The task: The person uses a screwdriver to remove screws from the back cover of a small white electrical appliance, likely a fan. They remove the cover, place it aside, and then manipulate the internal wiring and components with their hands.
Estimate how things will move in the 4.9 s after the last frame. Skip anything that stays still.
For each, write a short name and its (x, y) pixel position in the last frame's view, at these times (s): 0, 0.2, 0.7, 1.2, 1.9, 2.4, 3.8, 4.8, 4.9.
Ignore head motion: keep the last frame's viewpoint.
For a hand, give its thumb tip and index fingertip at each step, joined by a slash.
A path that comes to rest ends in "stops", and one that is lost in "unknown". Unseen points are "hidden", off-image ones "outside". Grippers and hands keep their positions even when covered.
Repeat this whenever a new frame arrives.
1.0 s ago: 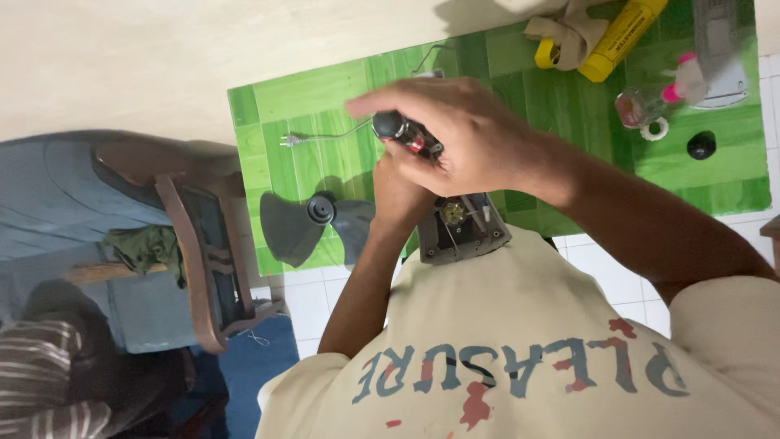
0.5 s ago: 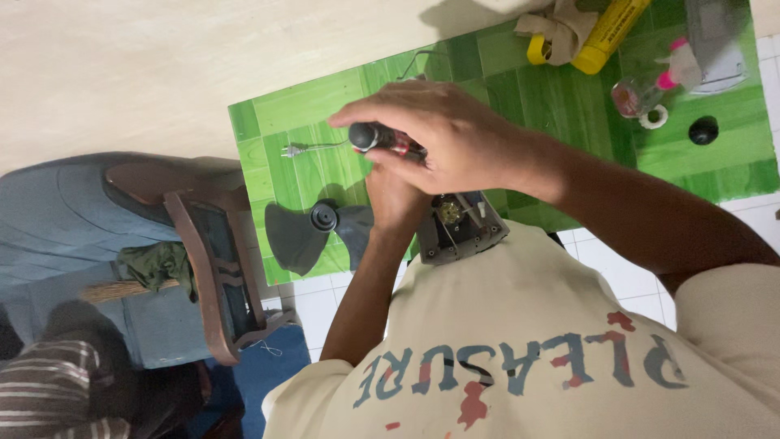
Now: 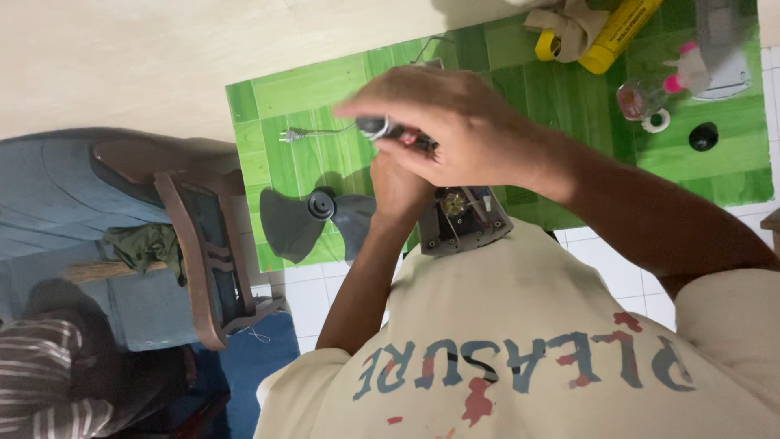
black and red screwdriver: (402, 134) (409, 134) (409, 142) (407, 142) (415, 139) (411, 136) (409, 135) (382, 122) (389, 108)
left hand: (438, 141)/(423, 121) (443, 148)/(431, 130) (443, 148)/(428, 134) (440, 143)/(428, 123) (440, 144)/(427, 122) (438, 145)/(421, 120) (440, 143)/(424, 119) (438, 148)/(425, 130) (433, 149)/(425, 138)
right hand: (376, 156)/(354, 127) (377, 158)/(358, 119) (382, 161)/(365, 140) (379, 160)/(357, 138) (381, 152)/(362, 130) (382, 150)/(364, 126) (382, 148)/(361, 127) (373, 137)/(346, 110) (383, 116)/(357, 91)

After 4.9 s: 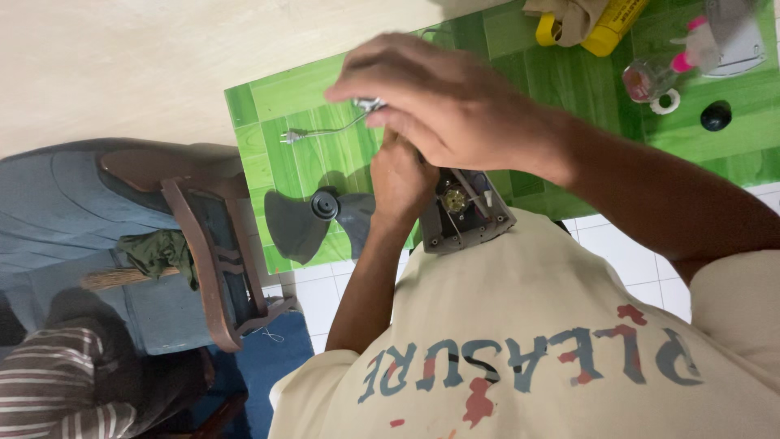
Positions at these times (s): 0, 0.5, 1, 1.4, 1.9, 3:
black and red screwdriver: (375, 106) (444, 126) (531, 128) (456, 95) (513, 76) (504, 111)
white fan body with open housing: (456, 189) (449, 178) (450, 180) (451, 171) (462, 147) (482, 142)
left hand: (431, 142)/(422, 131) (424, 139)/(421, 136) (424, 141)/(423, 137) (423, 140)/(425, 131) (440, 134)/(391, 97) (451, 144)/(434, 117)
right hand: (371, 114)/(341, 91) (434, 134)/(430, 125) (440, 131)/(442, 126) (444, 107)/(441, 104) (484, 82)/(495, 95) (492, 74)/(476, 95)

